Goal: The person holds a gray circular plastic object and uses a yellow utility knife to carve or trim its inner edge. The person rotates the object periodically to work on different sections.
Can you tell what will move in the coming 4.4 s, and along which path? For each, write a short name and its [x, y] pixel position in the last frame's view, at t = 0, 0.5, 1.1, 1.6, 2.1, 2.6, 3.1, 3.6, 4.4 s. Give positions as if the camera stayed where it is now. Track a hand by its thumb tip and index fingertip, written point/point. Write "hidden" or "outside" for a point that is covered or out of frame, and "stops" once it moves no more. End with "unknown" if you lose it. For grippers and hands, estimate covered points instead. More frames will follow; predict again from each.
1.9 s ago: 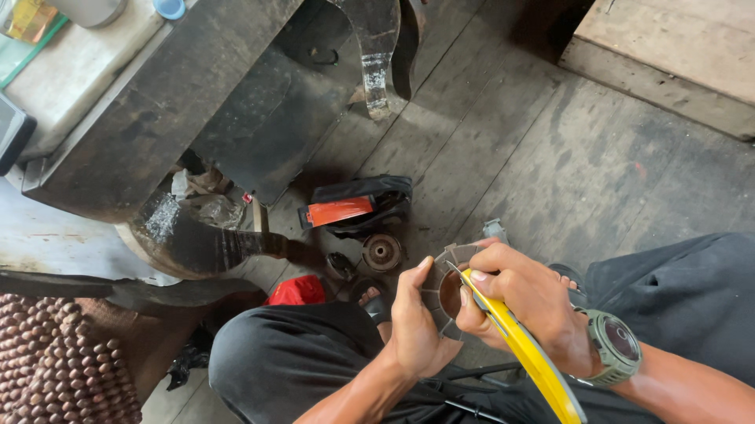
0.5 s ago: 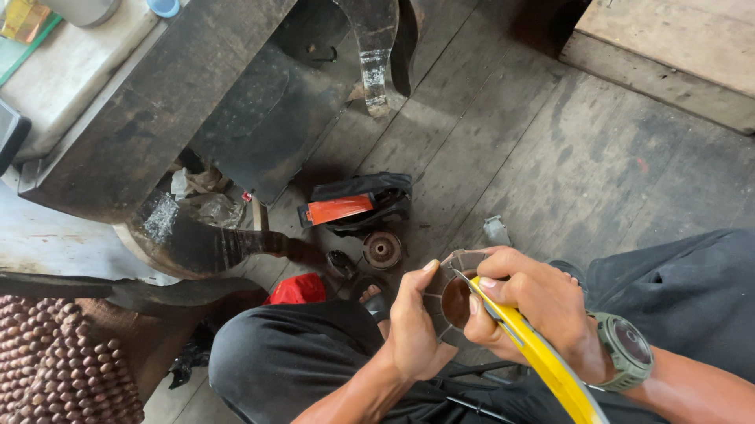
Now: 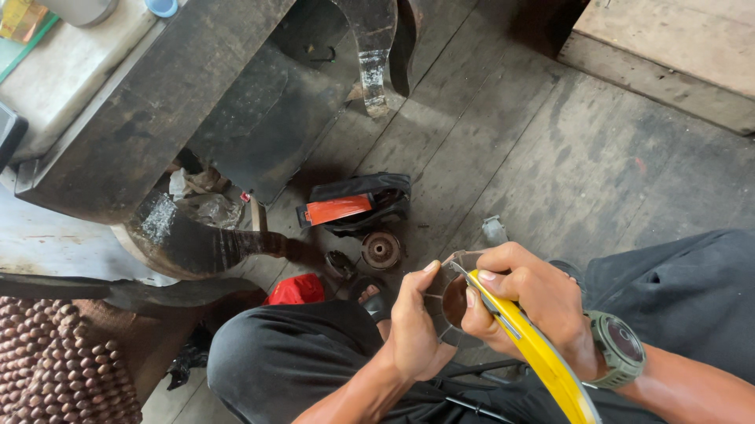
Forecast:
yellow utility knife: [533, 343] [536, 353] [539, 353] [533, 349] [532, 351] [545, 353] [550, 348] [551, 347] [548, 342]
left hand: [438, 262]/[483, 273] [435, 262]/[497, 256] [433, 260]/[498, 256] [433, 263]/[488, 266] [436, 263]/[496, 261] [435, 263]/[495, 259] [436, 263]/[482, 274] [434, 263]/[495, 260] [436, 263]/[486, 272]

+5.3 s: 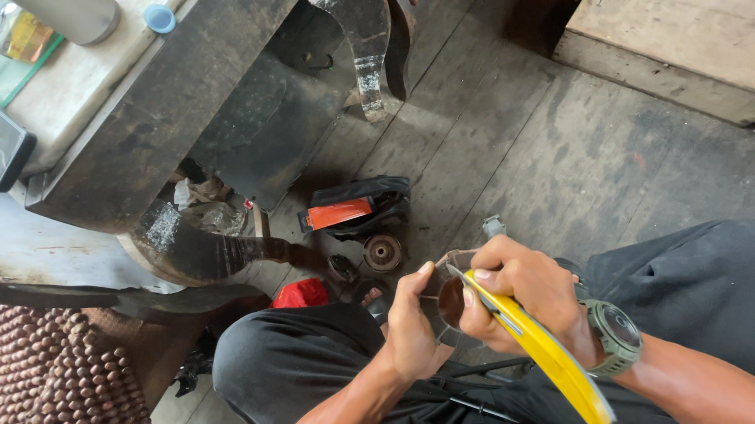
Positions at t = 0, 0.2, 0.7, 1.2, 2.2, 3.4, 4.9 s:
yellow utility knife: [540, 340] [544, 340] [547, 346] [548, 346] [554, 318] [533, 337] [536, 331]
left hand: [431, 262]/[481, 269] [432, 264]/[474, 276] [430, 263]/[486, 266] [430, 263]/[487, 264] [427, 257]/[493, 254] [427, 256]/[487, 261] [430, 257]/[473, 277]
right hand: [468, 285]/[481, 283] [470, 285]/[487, 285] [470, 288]/[487, 290] [472, 288]/[488, 290] [484, 288]/[503, 280] [467, 290]/[482, 285] [467, 280]/[479, 277]

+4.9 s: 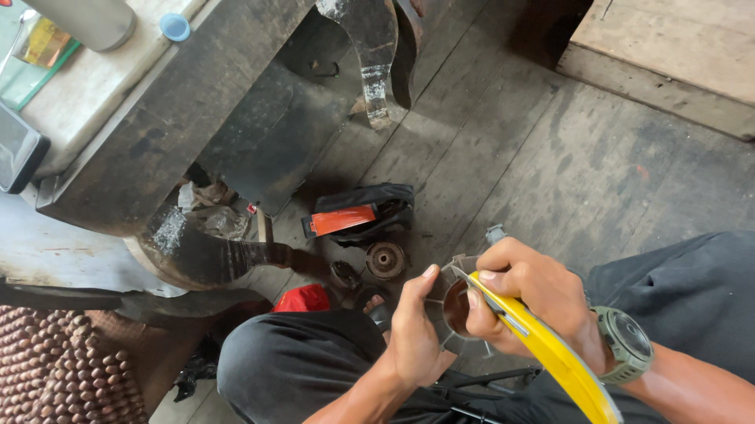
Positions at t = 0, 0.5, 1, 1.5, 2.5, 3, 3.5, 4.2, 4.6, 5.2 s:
yellow utility knife: [544, 343] [543, 342] [548, 347] [542, 346] [541, 342] [533, 345] [526, 345] [538, 354] [544, 349] [546, 346]
left hand: [436, 266]/[479, 287] [437, 268]/[481, 281] [437, 267]/[480, 289] [437, 266]/[468, 296] [428, 258]/[502, 255] [427, 259]/[499, 253] [431, 262]/[502, 252] [430, 264]/[498, 253] [433, 264]/[495, 267] [433, 264]/[481, 279]
right hand: [474, 290]/[486, 287] [470, 291]/[483, 283] [473, 292]/[486, 287] [470, 293]/[484, 284] [480, 302]/[489, 295] [472, 304]/[483, 292] [470, 304]/[480, 292] [472, 304]/[485, 297] [474, 296]/[491, 289] [474, 297]/[489, 285]

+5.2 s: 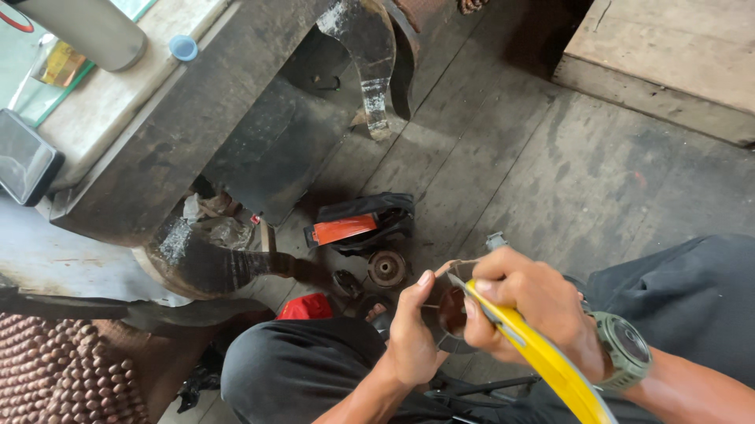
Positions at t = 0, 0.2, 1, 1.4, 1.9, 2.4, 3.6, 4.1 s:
yellow utility knife: [538, 349] [539, 350] [538, 347] [584, 326] [603, 309] [558, 279] [542, 242] [540, 250]
gray grooved ring: [465, 306] [466, 307] [468, 310] [472, 314] [477, 318] [477, 288] [486, 280] [475, 271]
left hand: [430, 270]/[476, 285] [431, 271]/[481, 276] [435, 272]/[464, 295] [434, 269]/[503, 280] [426, 265]/[509, 294] [447, 255]/[485, 241] [474, 297]/[462, 285] [425, 246]/[470, 271]
right hand: [468, 301]/[482, 289] [469, 300]/[485, 293] [469, 299]/[483, 289] [503, 285]/[525, 271] [529, 280]/[546, 261] [502, 237]/[523, 229] [494, 201]/[516, 194] [493, 208]/[514, 203]

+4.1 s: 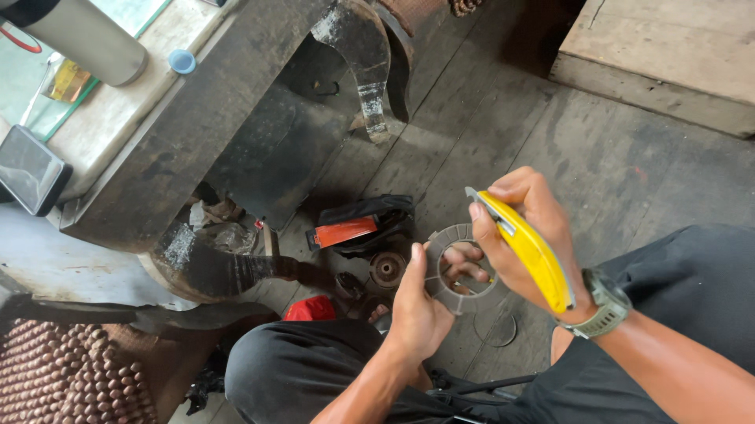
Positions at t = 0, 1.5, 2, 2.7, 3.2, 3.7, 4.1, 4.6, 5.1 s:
yellow utility knife: [525, 246] [506, 329] [505, 333] [499, 338] [498, 340] [513, 349] [501, 338] [503, 342] [507, 342]
gray grooved ring: [466, 269] [446, 290] [446, 293] [447, 296] [448, 299] stops
left hand: [416, 245]/[460, 268] [405, 251]/[484, 240] [417, 256]/[489, 248] [434, 275]/[493, 277] [432, 276]/[468, 309] [432, 275]/[471, 306] [433, 278]/[470, 311] stops
right hand: [479, 207]/[499, 200] [445, 298]/[452, 284] [444, 300]/[451, 286] [445, 295]/[443, 280] [444, 298]/[445, 285] [455, 298]/[460, 294] [443, 299]/[445, 283] [445, 300]/[445, 289] [446, 297]/[451, 287]

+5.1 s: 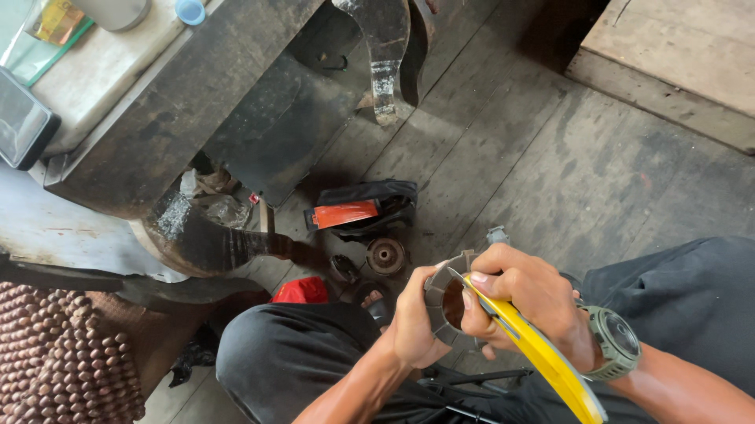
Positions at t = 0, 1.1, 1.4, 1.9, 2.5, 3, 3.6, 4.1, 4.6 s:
left hand: [451, 270]/[491, 311] [452, 268]/[493, 299] [450, 264]/[495, 302] [446, 260]/[496, 286] [448, 262]/[481, 297] [445, 261]/[495, 286] [444, 261]/[488, 289] [448, 263]/[496, 303] [450, 262]/[504, 289]

